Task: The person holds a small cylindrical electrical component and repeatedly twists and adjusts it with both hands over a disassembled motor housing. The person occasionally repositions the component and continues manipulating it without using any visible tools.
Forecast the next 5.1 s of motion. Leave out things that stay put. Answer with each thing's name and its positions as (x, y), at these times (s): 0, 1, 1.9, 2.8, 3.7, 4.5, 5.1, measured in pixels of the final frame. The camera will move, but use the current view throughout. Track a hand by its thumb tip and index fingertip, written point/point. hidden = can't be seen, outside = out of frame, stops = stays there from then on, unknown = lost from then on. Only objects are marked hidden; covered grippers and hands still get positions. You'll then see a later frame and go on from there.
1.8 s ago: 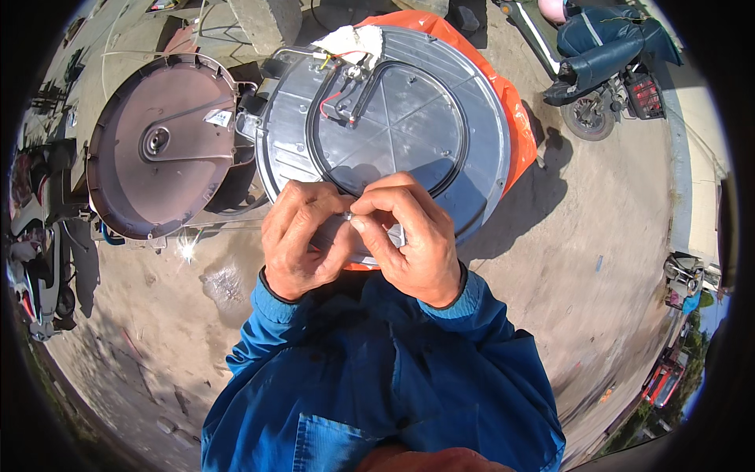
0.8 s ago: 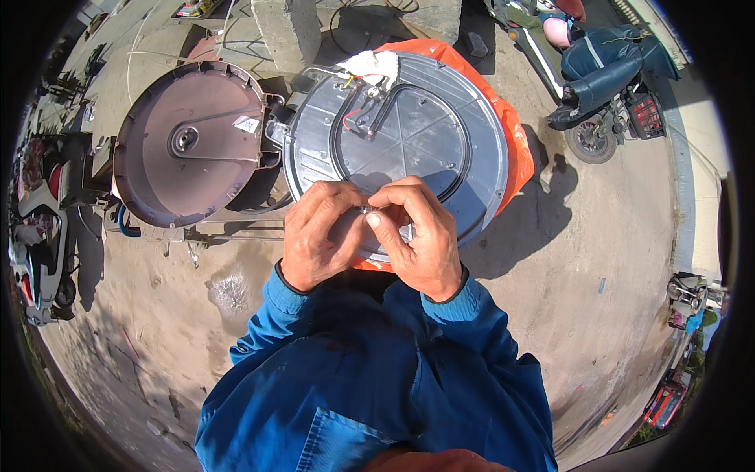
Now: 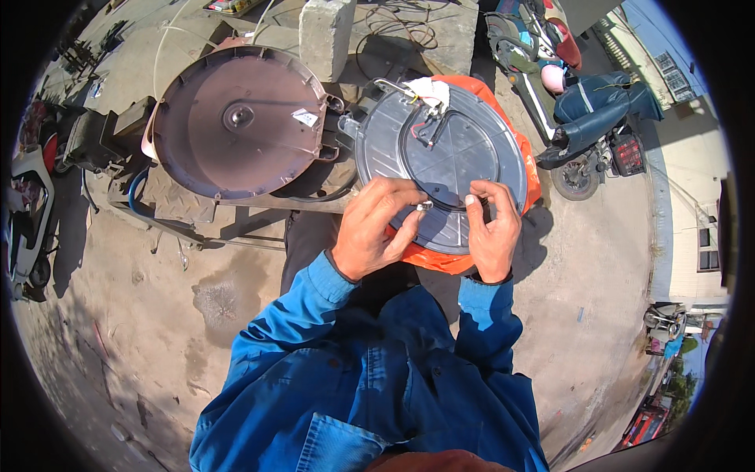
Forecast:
small white and metal cylindrical electrical component: (425, 205) (348, 173) (349, 165) (346, 162) (431, 165) (434, 166) (440, 169)
left hand: (414, 210)/(414, 195) (349, 179)/(344, 165) (351, 170)/(347, 159) (344, 171)/(337, 160) (426, 176)/(427, 159) (426, 179)/(427, 161) (431, 182)/(432, 164)
right hand: (473, 198)/(477, 184) (480, 199)/(483, 189) (488, 199)/(481, 181) (476, 200)/(475, 185) (462, 128)/(458, 111) (442, 112)/(432, 103) (441, 117)/(433, 108)

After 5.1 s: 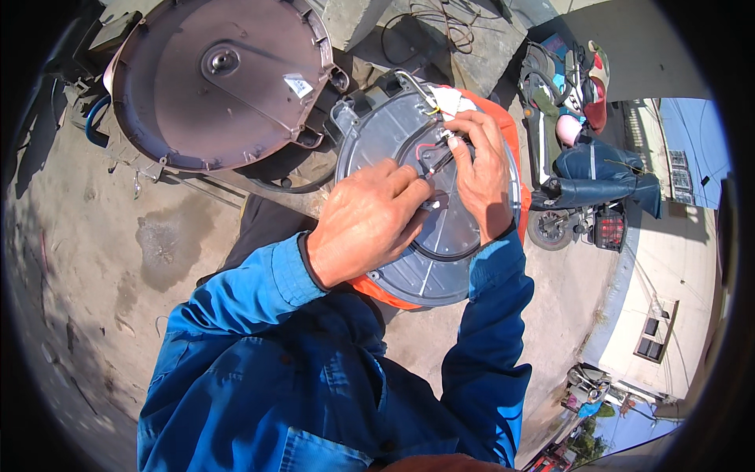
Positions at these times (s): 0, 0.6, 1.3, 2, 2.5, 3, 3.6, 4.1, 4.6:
small white and metal cylindrical electrical component: (433, 205) (435, 209) (436, 205) (431, 188) stops
left hand: (417, 214)/(426, 196) (419, 220)/(425, 198) (420, 215)/(425, 196) (420, 196)/(425, 180) (419, 192)/(423, 178) (417, 188)/(420, 174) (414, 189)/(420, 173) (414, 189)/(418, 173) (412, 183)/(414, 170)
right hand: (455, 140)/(451, 127) (460, 138)/(455, 128) (462, 139)/(459, 125) (442, 190)/(441, 174) (440, 189)/(441, 178) (441, 193)/(445, 176) (441, 195)/(446, 177) (437, 198)/(449, 177) (435, 194)/(445, 179)

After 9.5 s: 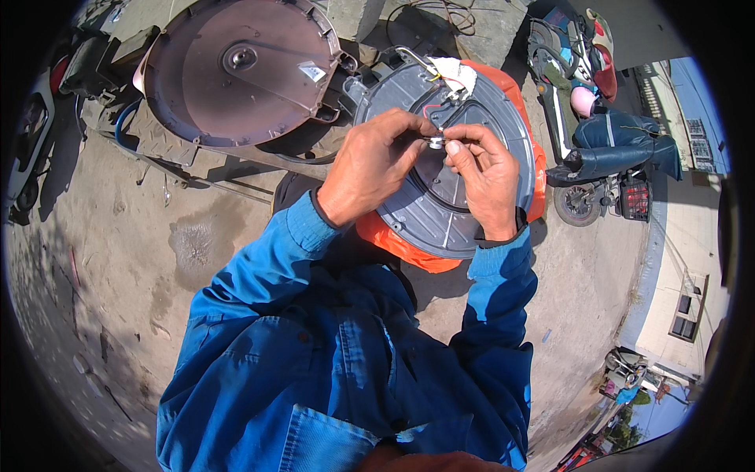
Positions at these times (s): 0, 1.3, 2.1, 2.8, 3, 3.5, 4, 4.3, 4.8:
right hand: (447, 144)/(445, 132) (448, 145)/(449, 130) (447, 145)/(449, 132) (360, 117)/(359, 99) (304, 126)/(300, 107) (248, 152)/(239, 135) (246, 153)/(238, 135) (250, 151)/(242, 133) (261, 143)/(254, 124)

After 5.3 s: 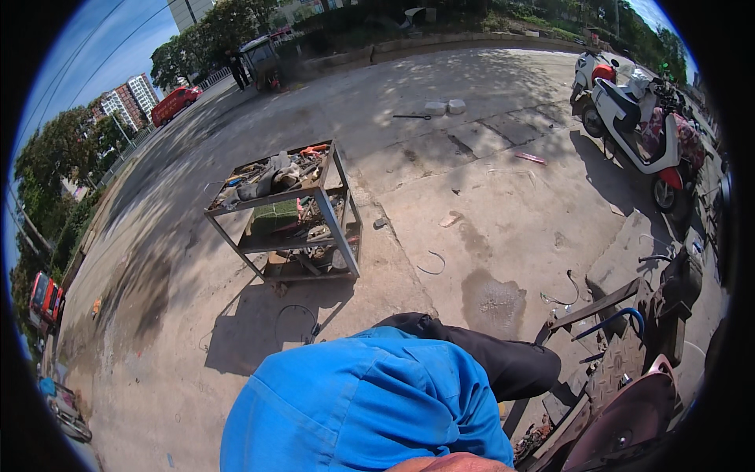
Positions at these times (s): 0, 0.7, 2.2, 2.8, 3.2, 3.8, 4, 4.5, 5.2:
right hand: (566, 458)/(581, 456) outside outside outside outside outside outside outside outside

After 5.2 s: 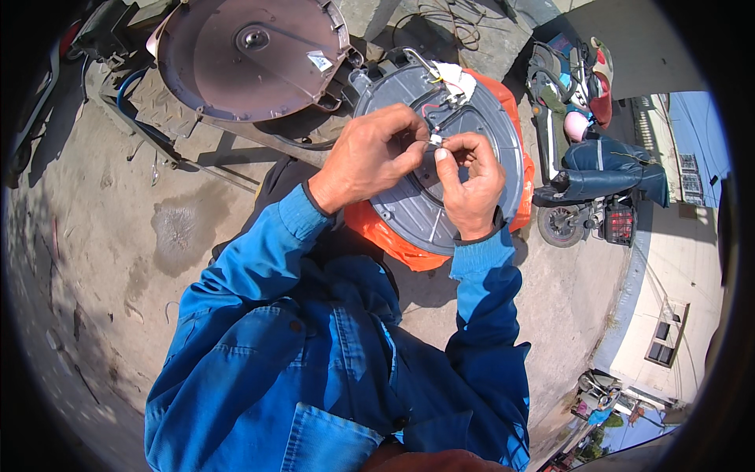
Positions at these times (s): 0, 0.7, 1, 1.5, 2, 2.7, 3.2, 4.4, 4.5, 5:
right hand: (438, 151)/(449, 144) (437, 152)/(449, 150) (437, 152)/(449, 151) (436, 152)/(449, 149) (438, 149)/(448, 143) (438, 148)/(449, 144) (451, 146)/(456, 138) (449, 141)/(433, 122) (448, 142)/(434, 123) (450, 141)/(441, 121)

